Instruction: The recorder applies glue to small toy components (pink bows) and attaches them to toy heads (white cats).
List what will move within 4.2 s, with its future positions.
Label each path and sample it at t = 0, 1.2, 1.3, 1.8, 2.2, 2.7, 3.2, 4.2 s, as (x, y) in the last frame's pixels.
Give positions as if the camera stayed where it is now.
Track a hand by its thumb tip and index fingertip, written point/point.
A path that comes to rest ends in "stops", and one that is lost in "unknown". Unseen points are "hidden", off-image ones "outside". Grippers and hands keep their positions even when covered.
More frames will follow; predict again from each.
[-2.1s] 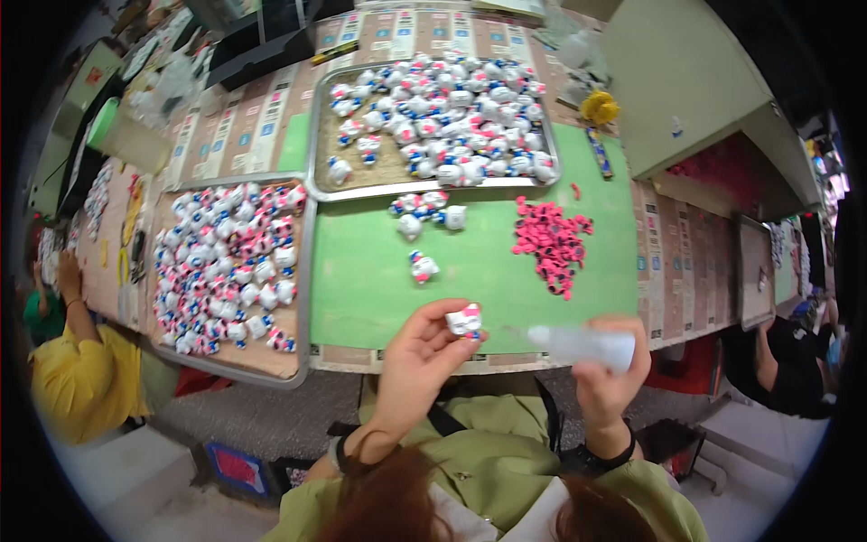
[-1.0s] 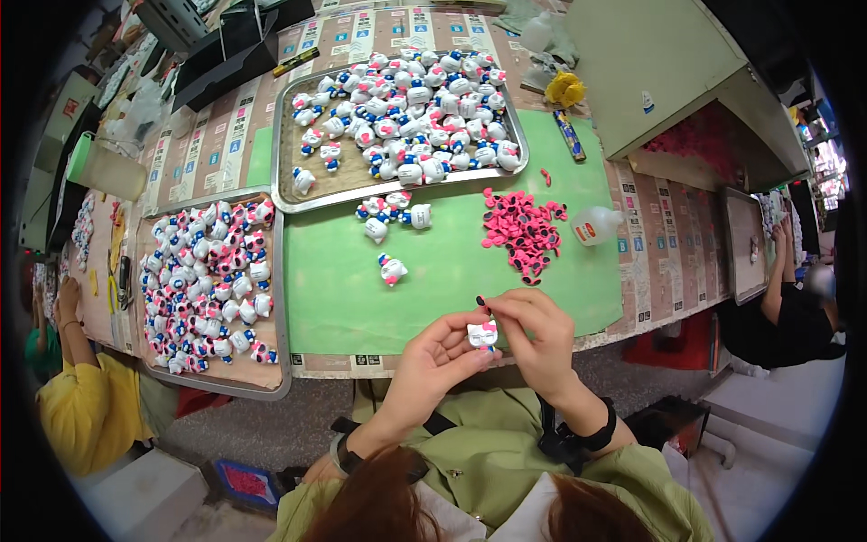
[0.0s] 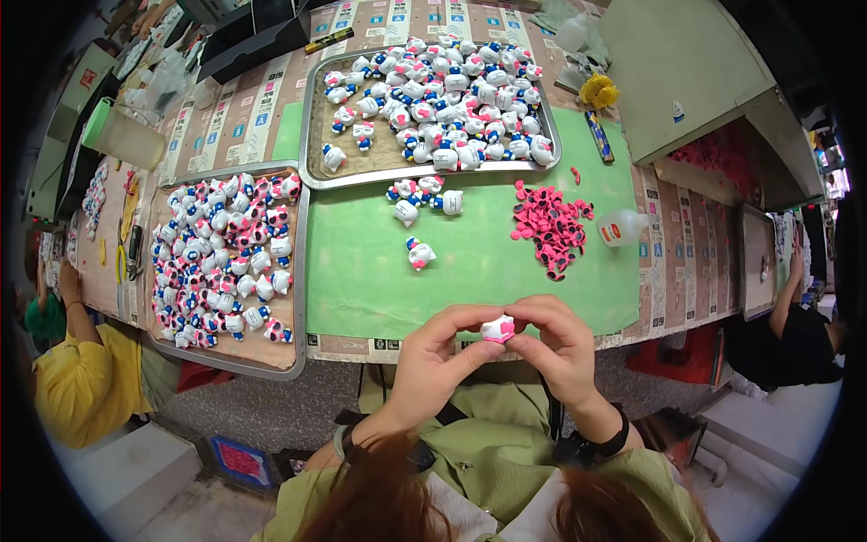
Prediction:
translucent glue bottle: (620, 228) (620, 228) (620, 228) (620, 228) (622, 224) (563, 320) (570, 339) (577, 337)
white cat figurine: (497, 329) (490, 334) (493, 337) (299, 270) hidden hidden hidden hidden
white cat figurine: (420, 253) (420, 253) (420, 253) (420, 253) (436, 269) (458, 289) (462, 293) (470, 301)
tiny pink toy sunglasses: (505, 331) (480, 333) (483, 333) (306, 263) hidden hidden hidden hidden
left hand: (495, 348)/(500, 312) (478, 343)/(498, 304) (479, 339)/(503, 308) (325, 274)/(307, 251) (412, 267)/(425, 241) (470, 311)/(463, 269) unknown
right hand: (512, 341)/(511, 318) (492, 355)/(500, 323) (491, 357)/(503, 326) (577, 310)/(622, 273) (608, 231)/(630, 200) (545, 343)/(566, 296) (538, 362)/(578, 319) (545, 358)/(584, 318)

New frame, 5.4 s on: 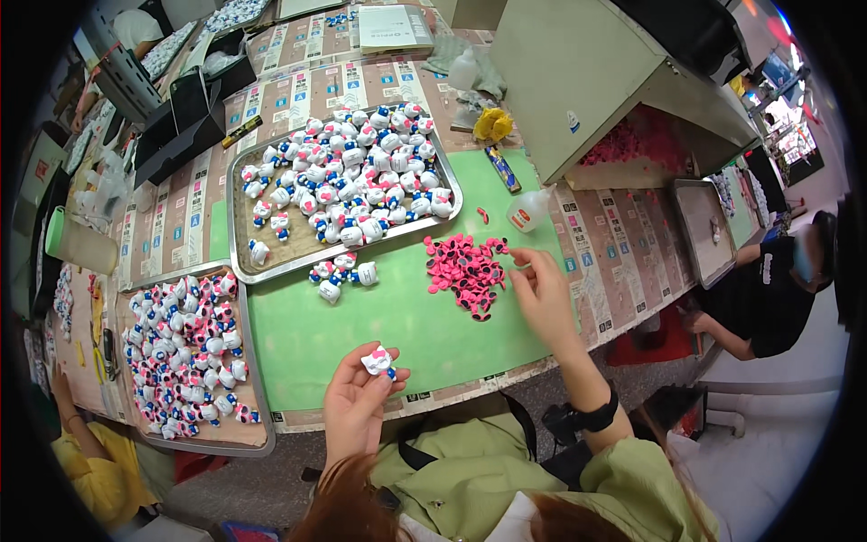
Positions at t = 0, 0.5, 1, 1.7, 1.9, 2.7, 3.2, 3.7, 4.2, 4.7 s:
white cat figurine: (378, 362) (389, 367) (430, 374) (422, 366) (424, 367) (422, 375) (425, 380) (432, 379) (426, 374) (423, 379)
tiny pink toy sunglasses: (481, 314) (481, 312) (445, 340) (449, 349) (430, 367) (434, 375) (436, 378) (443, 377) (421, 370) (417, 374)
left hand: (385, 377)/(375, 344) (397, 383)/(389, 351) (434, 392)/(431, 356) (428, 386)/(427, 349) (428, 385)/(425, 349) (423, 390)/(420, 359) (426, 395)/(422, 367) (432, 396)/(429, 367) (404, 375)/(423, 349) (404, 380)/(420, 359)
right hand: (514, 275)/(519, 258) (488, 321)/(484, 307) (452, 345)/(441, 333) (456, 356)/(451, 345) (451, 374)/(437, 362) (443, 383)/(432, 364) (445, 386)/(434, 369) (451, 383)/(440, 367) (433, 392)/(428, 356) (435, 393)/(428, 368)

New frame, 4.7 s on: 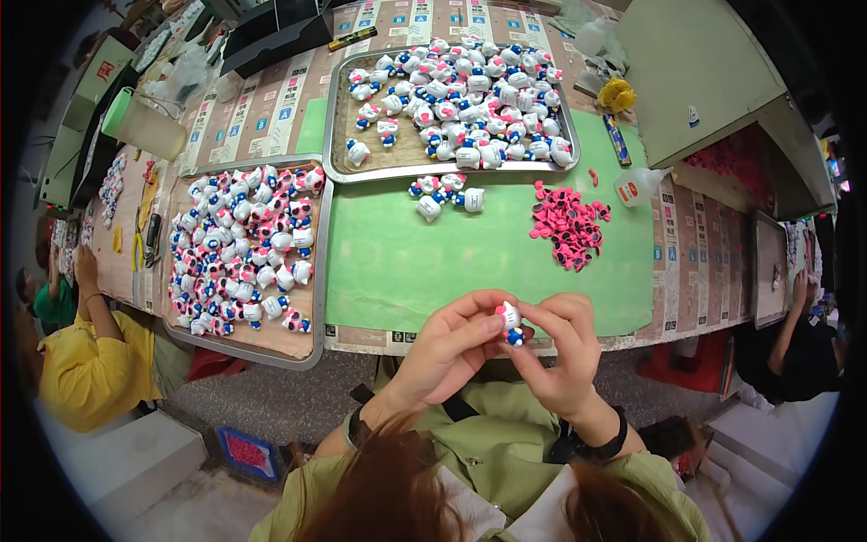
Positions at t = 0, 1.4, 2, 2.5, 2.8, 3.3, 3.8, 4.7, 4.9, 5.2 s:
translucent glue bottle: (637, 187) (637, 187) (637, 187) (637, 187) (637, 187) (641, 185) (649, 244) (600, 342) (597, 339) (593, 341)
white cat figurine: hidden hidden hidden hidden hidden (488, 254) (461, 243) (496, 306) stops
handful of white cat figurines: hidden hidden (442, 135) (429, 202) (424, 199) (434, 204) stops
left hand: (490, 318)/(510, 299) (459, 235)/(468, 200) (479, 171)/(480, 138) (453, 237)/(450, 212) (462, 234)/(461, 211) (450, 256)/(446, 242) (497, 273)/(500, 246) (498, 327)/(495, 288) stops
right hand: (514, 340)/(522, 309) (735, 536)/outside (722, 539)/outside outside outside (645, 198)/(665, 173) (633, 250)/(644, 220) (572, 367)/(614, 322) (571, 364)/(608, 319) (566, 367)/(605, 322)

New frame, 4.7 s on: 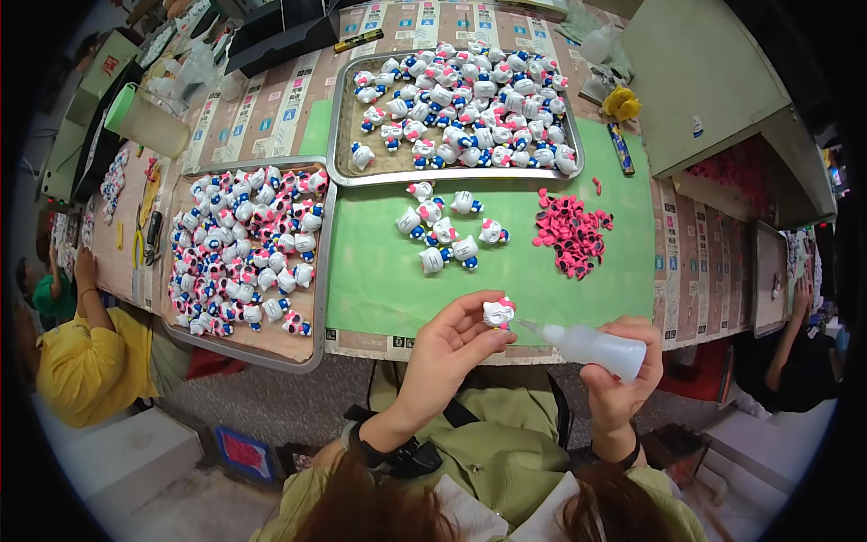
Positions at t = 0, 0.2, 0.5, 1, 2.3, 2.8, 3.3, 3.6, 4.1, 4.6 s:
translucent glue bottle: (601, 351) (597, 348) (594, 350) (604, 349) (640, 237) stops
white cat figurine: (499, 313) (500, 315) (500, 314) (501, 316) (497, 311) (497, 312) (495, 313) (517, 328) (523, 350) (512, 325)
tiny pink toy sunglasses: hidden hidden hidden hidden (582, 272) (576, 285) (555, 284) (524, 304) (522, 315) (519, 323)
left hand: (500, 334)/(497, 295) (501, 335)/(498, 296) (502, 338)/(501, 297) (500, 336)/(502, 300) (497, 330)/(495, 295) (498, 330)/(497, 297) (496, 332)/(495, 298) (514, 348)/(521, 312) (518, 368)/(529, 334) (511, 343)/(517, 311)
right hand: (572, 376)/(615, 331) (572, 373)/(610, 329) (567, 375)/(606, 331) (577, 373)/(617, 331) (586, 283)/(594, 269) (584, 297)/(592, 283) (568, 289)/(568, 275) (539, 308)/(535, 295) (534, 322)/(533, 313) (536, 336)/(533, 322)

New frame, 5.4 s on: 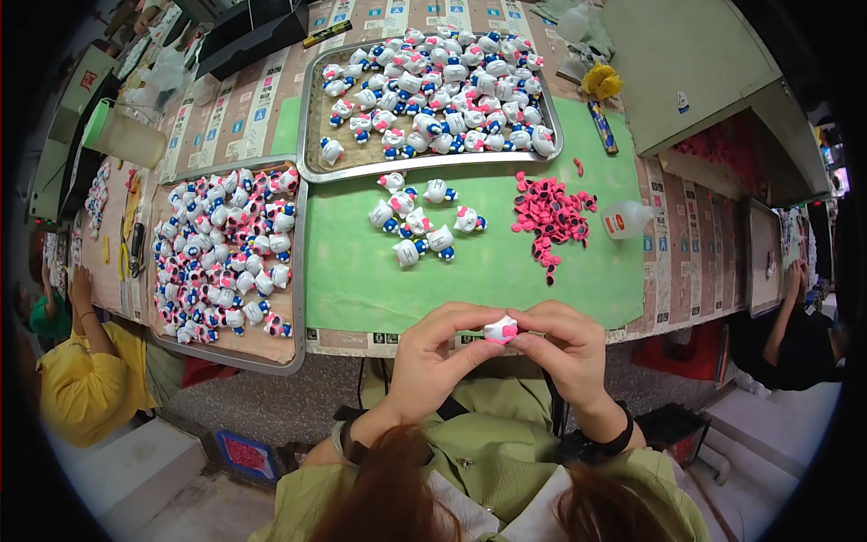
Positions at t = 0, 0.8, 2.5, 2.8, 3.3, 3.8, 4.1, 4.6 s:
translucent glue bottle: (626, 220) (626, 220) (638, 222) (593, 301) (595, 337) (587, 340) (584, 343) (594, 338)
white cat figurine: (408, 252) (408, 252) (403, 253) (461, 293) (479, 295) stops
left hand: (495, 346)/(499, 313) (495, 357)/(499, 327) (420, 271)/(406, 243) (466, 310)/(464, 271) (481, 320)/(477, 277) stops
right hand: (515, 342)/(510, 315) (515, 350)/(512, 328) (615, 219)/(630, 192) (583, 317)/(592, 261) (562, 363)/(607, 313) (551, 366)/(601, 317) (551, 370)/(597, 321) (556, 363)/(605, 318)

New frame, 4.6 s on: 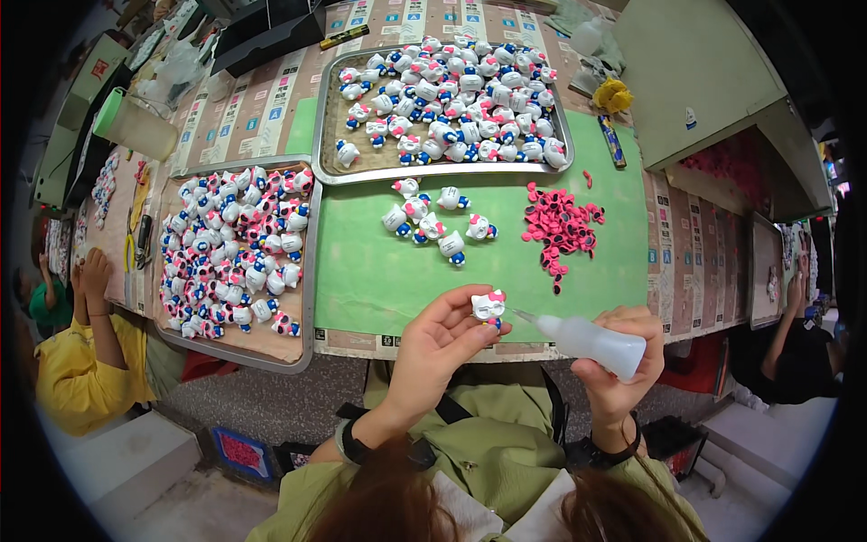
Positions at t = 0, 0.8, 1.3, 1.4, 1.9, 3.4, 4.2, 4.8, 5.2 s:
translucent glue bottle: (600, 346) (637, 239) (637, 239) (637, 239) (637, 239) (637, 239) (638, 239) (582, 318) (592, 346)
white cat figurine: (489, 306) (475, 296) (515, 317) (512, 313) (503, 313) (513, 325) hidden hidden hidden
white cat figurine: (396, 220) (396, 220) (396, 220) (396, 220) (396, 220) (396, 220) (429, 259) (460, 295) (482, 300)
tiny pink toy sunglasses: (557, 285) (557, 285) (540, 291) (536, 301) (505, 317) (504, 320) hidden hidden hidden
left hand: (489, 329)/(488, 289) (473, 317)/(468, 282) (509, 336)/(513, 302) (509, 333)/(512, 301) (501, 331)/(504, 294) (493, 326)/(517, 299) (408, 241)/(399, 203) (473, 314)/(463, 266) (484, 320)/(481, 281)
right hand: (562, 369)/(611, 326) (634, 267)/(654, 260) (547, 303)/(550, 291) (541, 313)/(545, 302) (531, 334)/(522, 317) (508, 353)/(526, 315) (630, 249)/(661, 217) (570, 338)/(584, 284) (556, 370)/(602, 324)

